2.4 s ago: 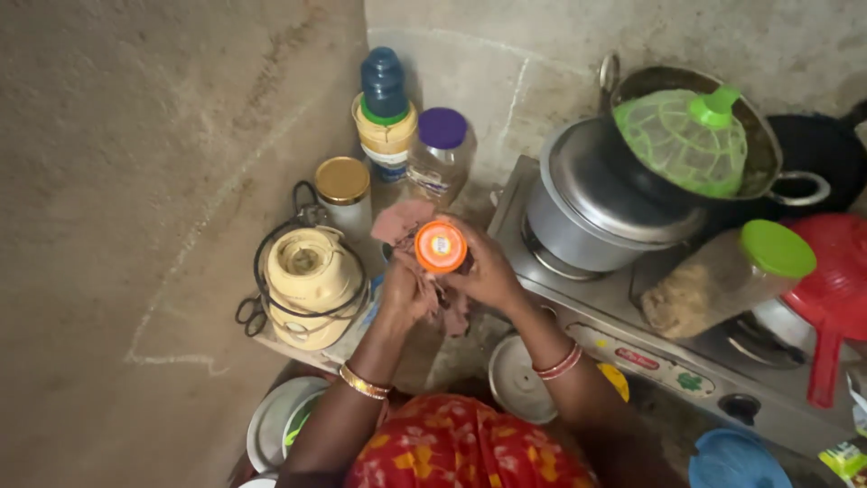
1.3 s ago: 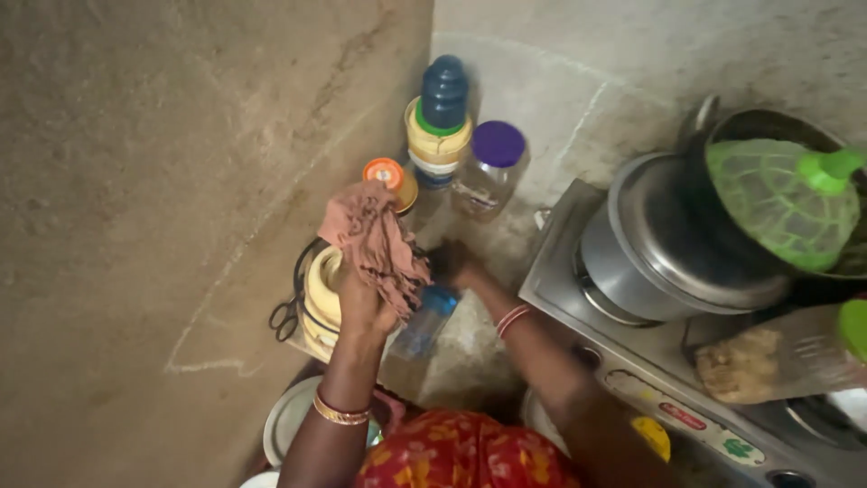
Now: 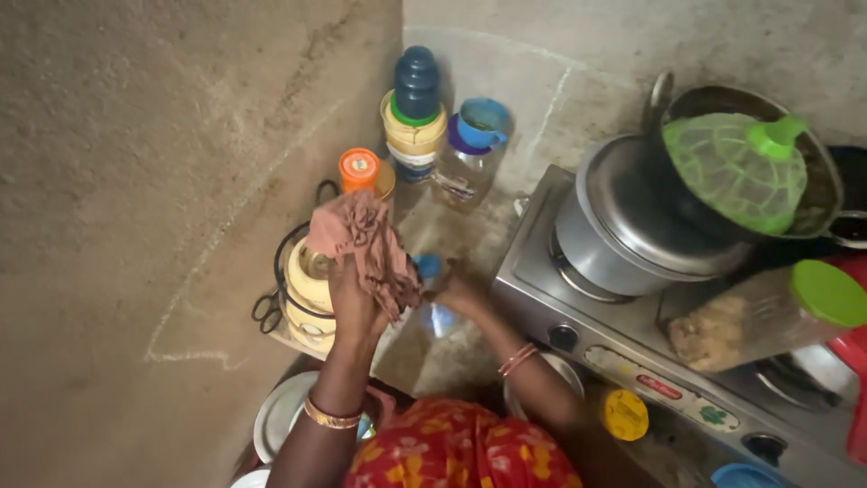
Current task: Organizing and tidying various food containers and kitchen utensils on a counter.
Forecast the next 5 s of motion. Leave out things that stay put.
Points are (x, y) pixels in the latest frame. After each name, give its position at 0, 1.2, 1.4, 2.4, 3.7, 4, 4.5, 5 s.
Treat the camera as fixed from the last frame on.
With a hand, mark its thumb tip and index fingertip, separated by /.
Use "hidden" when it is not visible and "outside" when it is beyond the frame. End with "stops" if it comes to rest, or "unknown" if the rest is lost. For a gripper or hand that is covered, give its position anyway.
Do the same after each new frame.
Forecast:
pink cloth: (366, 247) (437, 272) (429, 249) (449, 308) (405, 264) (424, 288) (523, 310) outside
clear dispenser with blue lid and handle: (433, 291) (500, 288) (500, 290) (508, 198) (401, 183) stops
tall clear jar with green lid: (763, 317) (763, 317) (763, 317) (763, 317) (763, 317) (763, 317) (739, 307) (791, 337)
left hand: (349, 241)/(368, 221) (456, 280)/(458, 263) (447, 274)/(450, 260) (447, 288)/(458, 271) (390, 261)/(401, 246) (408, 278)/(423, 264) (508, 316)/(521, 302) (773, 429)/(816, 380)
right hand: (428, 297)/(444, 280) (512, 272)/(494, 258) (491, 294)/(486, 263) (484, 225)/(497, 199) (537, 250)/(568, 205) (712, 307)/(828, 302) (706, 336)/(830, 347) (790, 485)/(808, 487)

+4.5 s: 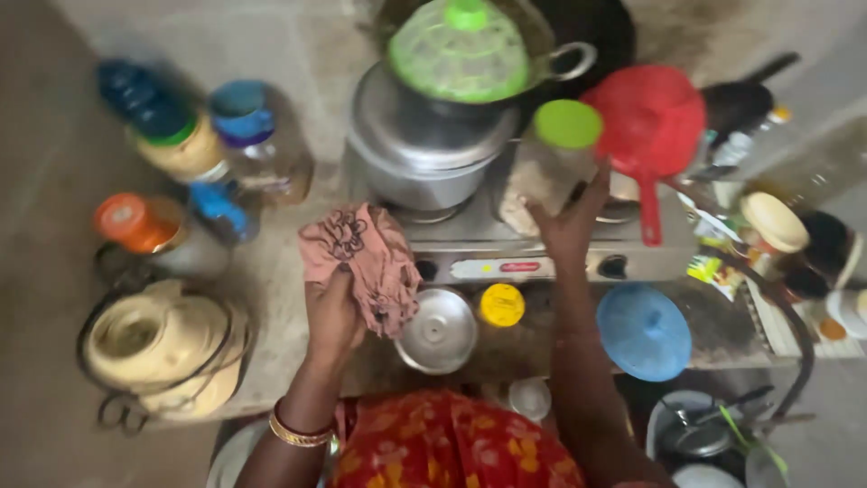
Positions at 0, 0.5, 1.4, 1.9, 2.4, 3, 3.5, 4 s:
pink cloth: (364, 260) (641, 276) (543, 270) (354, 259) (334, 283) (342, 295) (351, 281) (372, 282)
tall clear jar with green lid: (551, 168) (575, 171) (336, 297) (351, 307) (357, 308) (340, 295) (352, 306) (313, 308)
left hand: (353, 272)/(359, 254) (581, 249)/(590, 195) (369, 320)/(267, 281) (371, 320)/(311, 283) (369, 330)/(329, 277) (358, 317)/(316, 271) (370, 329)/(330, 278) (316, 316)/(256, 282)
right hand: (529, 204)/(607, 166) (624, 283)/(636, 279) (554, 273)/(550, 270) (344, 281)/(341, 256) (356, 286)/(335, 281) (378, 312)/(354, 310) (372, 298)/(355, 288) (404, 301)/(378, 279)

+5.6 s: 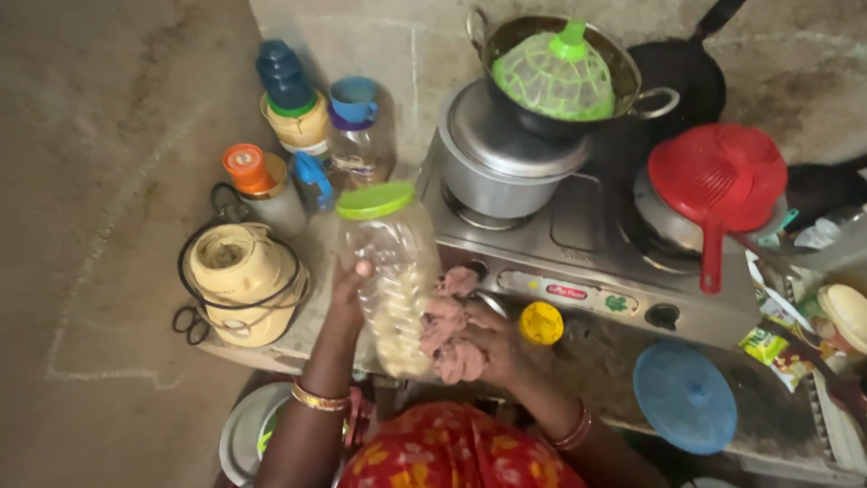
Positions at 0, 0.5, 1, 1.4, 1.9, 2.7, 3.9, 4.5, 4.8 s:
pink cloth: (451, 329) (507, 232) (485, 237) (463, 329) (464, 280) (560, 260) (399, 194) (458, 244) (362, 241)
tall clear jar with green lid: (393, 281) (433, 268) (433, 293) (365, 261) (414, 301) (518, 222) (598, 185) stops
left hand: (368, 268)/(379, 229) (427, 285)/(388, 218) (405, 292)/(410, 246) (344, 280)/(346, 224) (434, 346)/(413, 255) (526, 259)/(480, 185) (378, 252)/(379, 243) (380, 280)/(385, 267) (392, 308)/(397, 299)
right hand: (458, 324)/(451, 295) (474, 262)/(485, 236) (484, 252)/(486, 226) (457, 359)/(458, 334) (459, 330)/(459, 272) (550, 280)/(563, 249) (391, 188)/(390, 167) (453, 245)/(449, 226) (368, 242)/(352, 228)

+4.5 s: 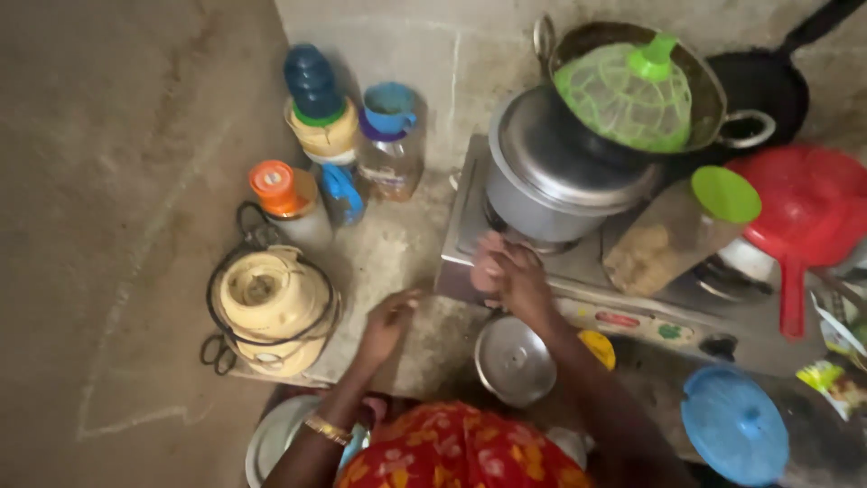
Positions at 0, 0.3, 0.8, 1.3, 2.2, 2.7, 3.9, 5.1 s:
pink cloth: (489, 264) (381, 261) (334, 312) (418, 331) (567, 407) (594, 414) (586, 413) (586, 413)
small steel pot with lid: (515, 359) (515, 359) (515, 359) (515, 359) (505, 356) (519, 362) (506, 375) (411, 309)
left hand: (411, 309)/(415, 294) (421, 336)/(425, 325) (312, 382)/(314, 368) (415, 330)/(417, 315) (469, 337)/(454, 331) (464, 334)/(460, 328) (466, 362)/(465, 363) (367, 309)/(355, 290)
right hand: (491, 275)/(488, 255) (399, 269)/(382, 255) (364, 298)/(333, 291) (409, 371)/(396, 380) (571, 419)/(560, 409) (575, 398)/(570, 376) (508, 331)/(510, 319) (405, 333)/(402, 322)

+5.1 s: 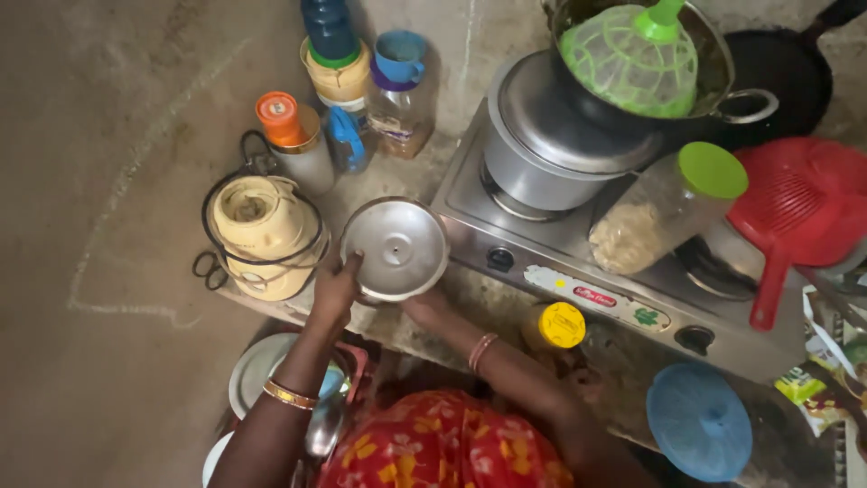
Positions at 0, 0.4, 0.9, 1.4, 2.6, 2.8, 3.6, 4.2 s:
small steel pot with lid: (394, 249) (385, 234) (400, 242) (363, 309) (398, 248) (366, 217) (231, 169) (249, 164)
dark wok with green mesh cover: (639, 60) (639, 60) (565, 56) (364, 209) (364, 268) stops
left hand: (358, 252)/(352, 235) (351, 239)/(351, 231) (362, 239)/(360, 219) (322, 300)/(325, 278) (358, 250)/(356, 233) (323, 225)/(323, 209) (193, 185)/(193, 170) (257, 210)/(233, 184)
right hand: (395, 287)/(394, 277) (627, 134)/(614, 135) (583, 111)/(565, 115) (418, 241)/(409, 250) (431, 255)/(426, 247) (403, 224)/(399, 214) (276, 168)/(278, 162) (490, 288)/(478, 270)

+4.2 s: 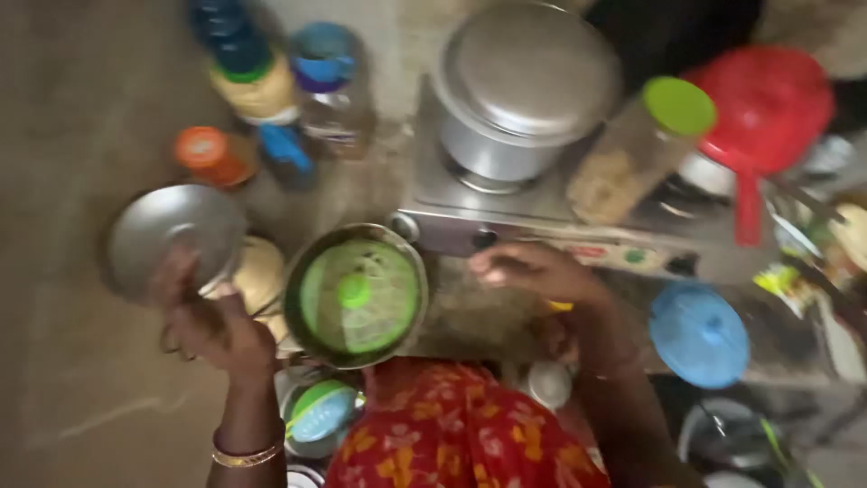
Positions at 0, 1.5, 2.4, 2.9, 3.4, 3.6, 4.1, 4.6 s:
pink cloth: (558, 339) (502, 326) (579, 318) (783, 161) (765, 171) (723, 199) (768, 264) (695, 299)
tall clear jar with green lid: (639, 152) (639, 152) (653, 135) (659, 173) (672, 216) (646, 197) (662, 278) (648, 310)
small yellow-lidded jar: (558, 305) (436, 337) (449, 309) (454, 297) stops
left hand: (229, 280)/(192, 259) (463, 353)/(413, 315) (709, 134)/(697, 53) (694, 205)/(684, 99) (713, 239)/(709, 144) (688, 216)/(673, 138) (716, 278)/(654, 196) (687, 307)/(649, 201)
right hand: (495, 276)/(477, 260) (495, 325)/(492, 320) (595, 326)/(602, 295) (752, 200)/(772, 150) (733, 210)/(733, 184) (721, 274)/(710, 250) (743, 271)/(746, 236) (687, 308)/(672, 276)

